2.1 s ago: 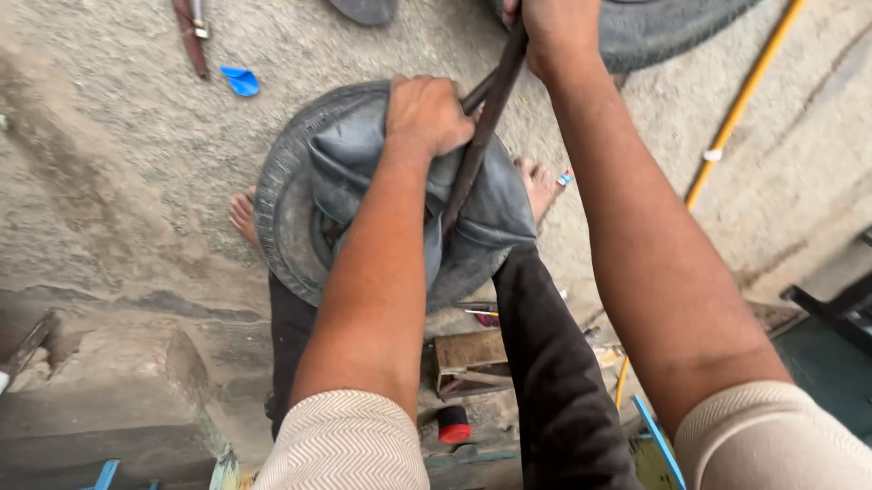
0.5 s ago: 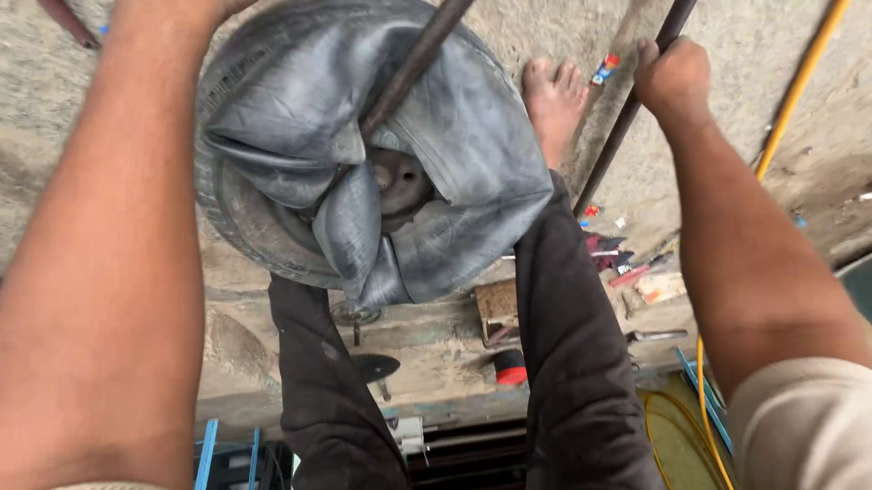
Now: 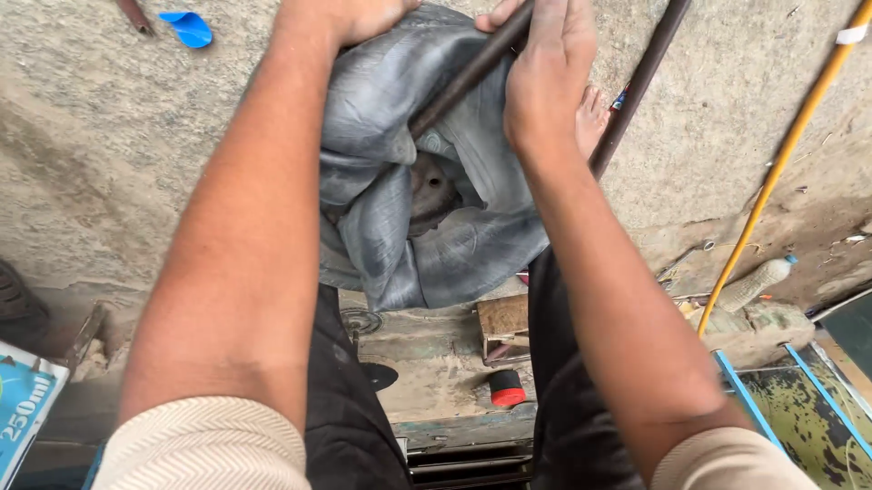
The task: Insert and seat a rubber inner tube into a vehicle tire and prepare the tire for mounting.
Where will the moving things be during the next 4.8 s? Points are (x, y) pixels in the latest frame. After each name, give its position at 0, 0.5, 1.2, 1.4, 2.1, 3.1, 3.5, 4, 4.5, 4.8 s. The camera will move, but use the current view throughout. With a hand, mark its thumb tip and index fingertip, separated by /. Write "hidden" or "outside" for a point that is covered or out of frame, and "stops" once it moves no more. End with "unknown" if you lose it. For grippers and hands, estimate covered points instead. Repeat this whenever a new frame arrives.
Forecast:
worn black tire: hidden hidden (414, 151) (432, 148) (417, 145) (378, 137) stops
gray rubber inner tube: (416, 163) (416, 163) (461, 150) (486, 149) (448, 206) (342, 198) (336, 217) (322, 223) (369, 192) (433, 205)
short flat tire lever: (473, 71) (841, 128) (662, 100) (679, 122) stops
right hand: outside (531, 89)/(555, 83) outside unknown

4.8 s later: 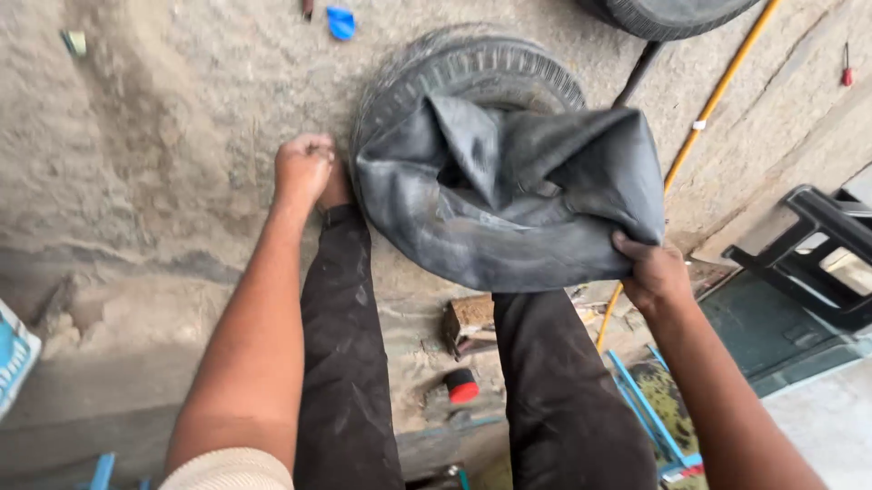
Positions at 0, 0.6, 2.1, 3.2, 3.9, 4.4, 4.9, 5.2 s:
worn black tire: (470, 136) (467, 143) (472, 142) (489, 140) (469, 137) (480, 142) (487, 159) (493, 147)
gray rubber inner tube: (511, 191) (510, 178) (521, 178) (534, 181) (536, 167) (559, 173) (550, 196) (520, 198)
left hand: (328, 152)/(336, 148) (393, 38)/(383, 45) (377, 42)/(383, 65) (381, 59)/(378, 68) (454, 157)/(445, 154) (439, 190)/(433, 160) (433, 25)/(418, 31) (445, 33)/(421, 48)
right hand: (615, 232)/(613, 221) (438, 184)/(424, 203) (388, 216)/(450, 169) (444, 150)/(457, 141) (464, 159)/(463, 163) (451, 127)/(465, 141) (464, 136)/(481, 144) (440, 156)/(441, 159)

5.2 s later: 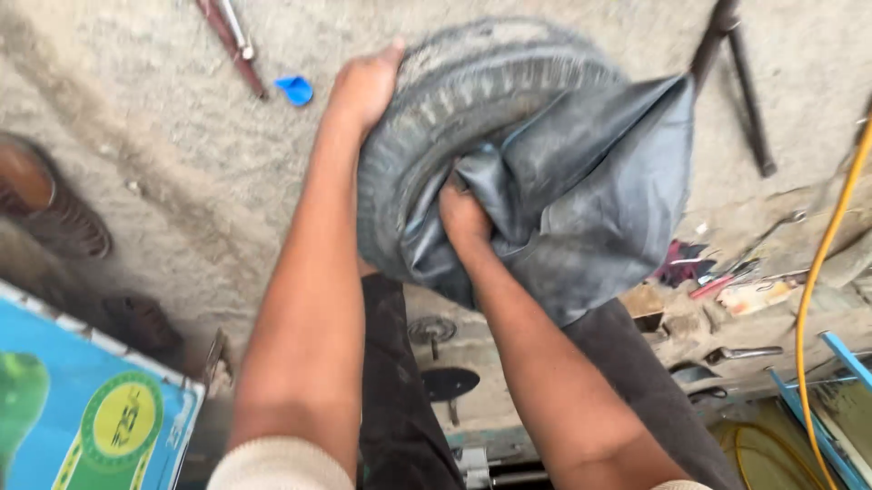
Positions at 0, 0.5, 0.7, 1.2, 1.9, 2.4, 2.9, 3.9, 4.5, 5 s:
worn black tire: (493, 150) (497, 138) (496, 140) (509, 152) (479, 138) (475, 129) (503, 134) (469, 144) (473, 146) (467, 141)
gray rubber inner tube: (559, 191) (560, 181) (566, 183) (578, 187) (553, 168) (564, 142) (606, 161) (571, 155) (592, 152) (588, 141)
left hand: (393, 39)/(384, 59) (373, 45)/(377, 63) (369, 45)/(374, 60) (373, 45)/(379, 57) (422, 295)/(421, 281) (484, 226)/(493, 215) (441, 205)/(464, 199) (446, 255)/(446, 231) (456, 258)/(451, 236) (456, 261)/(449, 241)
right hand: (446, 168)/(452, 168) (432, 172)/(447, 158) (440, 168)/(447, 166) (435, 137)/(419, 134) (480, 304)/(471, 252) (542, 205)/(535, 177) (411, 215)/(439, 187) (414, 222)/(409, 212) (430, 164)/(453, 153) (412, 151)/(400, 143)

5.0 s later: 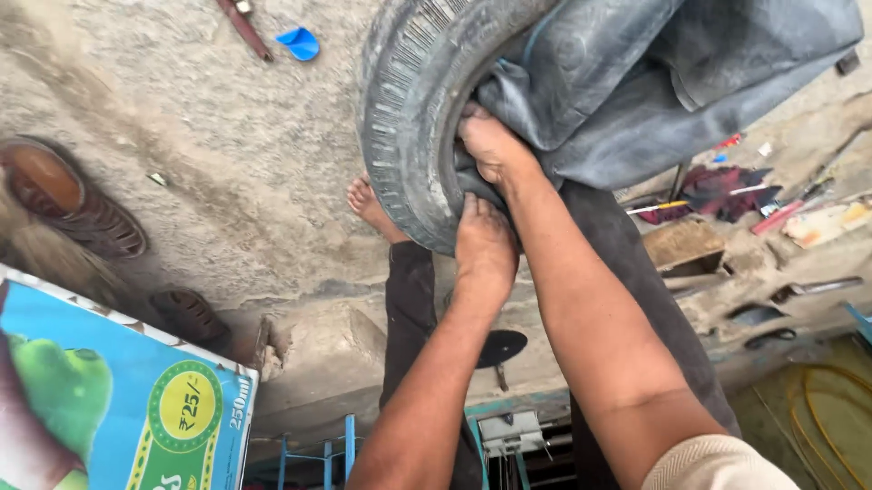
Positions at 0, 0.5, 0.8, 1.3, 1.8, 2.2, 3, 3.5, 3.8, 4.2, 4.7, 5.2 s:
worn black tire: (511, 95) (510, 91) (543, 105) (509, 113) (481, 132) (484, 120) (521, 80) (546, 54) (508, 101) stops
gray rubber inner tube: (647, 82) (650, 92) (676, 82) (655, 66) (633, 74) (662, 50) (668, 27) (676, 9) (672, 5) (665, 29) (644, 40) (613, 94)
left hand: (504, 231)/(493, 211) (511, 216)/(508, 186) (510, 235)/(510, 211) (522, 243)/(531, 238) (499, 190)/(517, 178) (497, 197)/(503, 179) (549, 205)/(547, 186) (559, 152)/(557, 141) (548, 209)/(549, 209) (540, 222)/(545, 212) (539, 226)/(542, 213) (538, 237)/(528, 206)
right hand: (446, 117)/(433, 110) (461, 85)/(424, 80) (475, 147)/(474, 115) (563, 169)/(549, 161) (552, 158)/(572, 128) (530, 143)/(567, 84) (506, 223)/(482, 178) (519, 178)/(502, 166) (487, 172)/(480, 164) (488, 215)/(479, 201) (422, 214)/(423, 196) (404, 218)/(407, 191)

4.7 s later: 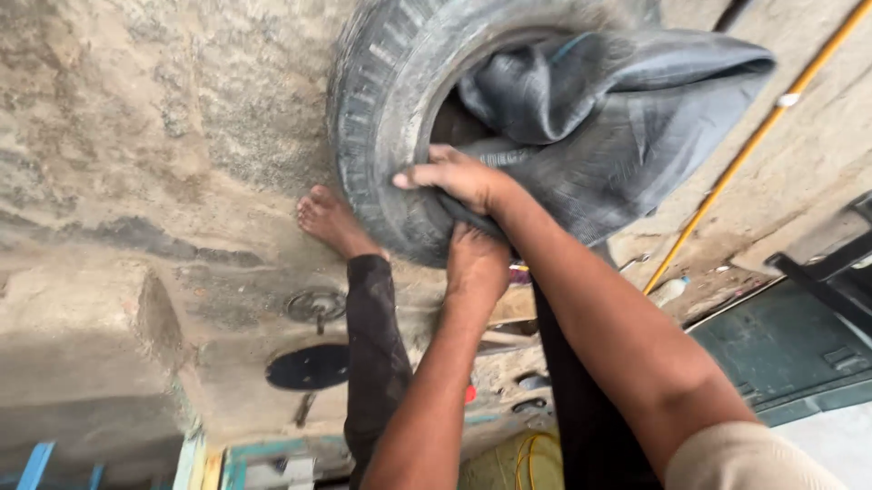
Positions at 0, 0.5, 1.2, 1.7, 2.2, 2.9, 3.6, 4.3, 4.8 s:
worn black tire: (490, 116) (491, 119) (521, 88) (521, 88) (496, 93) (488, 111) (480, 134) stops
gray rubber inner tube: (599, 122) (555, 155) (584, 125) (584, 125) (574, 123) (496, 179) (494, 189) (485, 174) (513, 149)
left hand: (499, 239)/(502, 228) (481, 253)/(479, 220) (360, 249)/(362, 239) (362, 198)/(370, 199) (345, 164)/(373, 145) (313, 100)/(317, 102) (555, 302)/(526, 259) (446, 287)/(452, 264) (443, 290)/(444, 270)
right hand: (407, 177)/(396, 162) (373, 175)/(375, 150) (837, 207)/(859, 187) outside outside (635, 137)/(626, 141) (474, 193)/(497, 161) (496, 268)/(501, 227) (522, 210)/(526, 180)

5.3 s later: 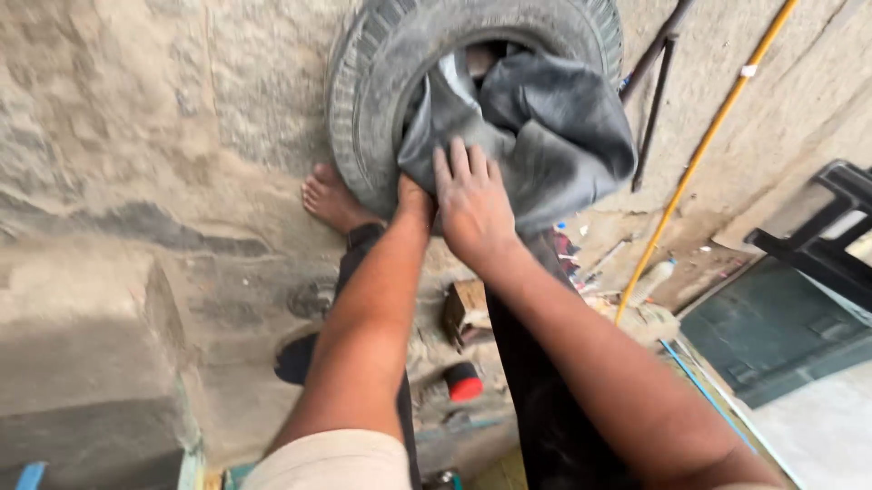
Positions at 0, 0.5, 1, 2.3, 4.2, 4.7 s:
worn black tire: (474, 95) (476, 100) (494, 98) (491, 96) (466, 79) (459, 109)
gray rubber inner tube: (525, 136) (515, 113) (509, 111) (532, 116) (490, 104) (475, 152)
left hand: (439, 170)/(441, 148) (446, 200)/(441, 189) (462, 216)/(452, 194) (454, 207)/(457, 182) (370, 198)/(380, 187) (305, 87)/(321, 95)
right hand: (440, 194)/(443, 143) (430, 139)/(437, 137) (404, 156)/(399, 159) (407, 82)/(410, 80) unknown

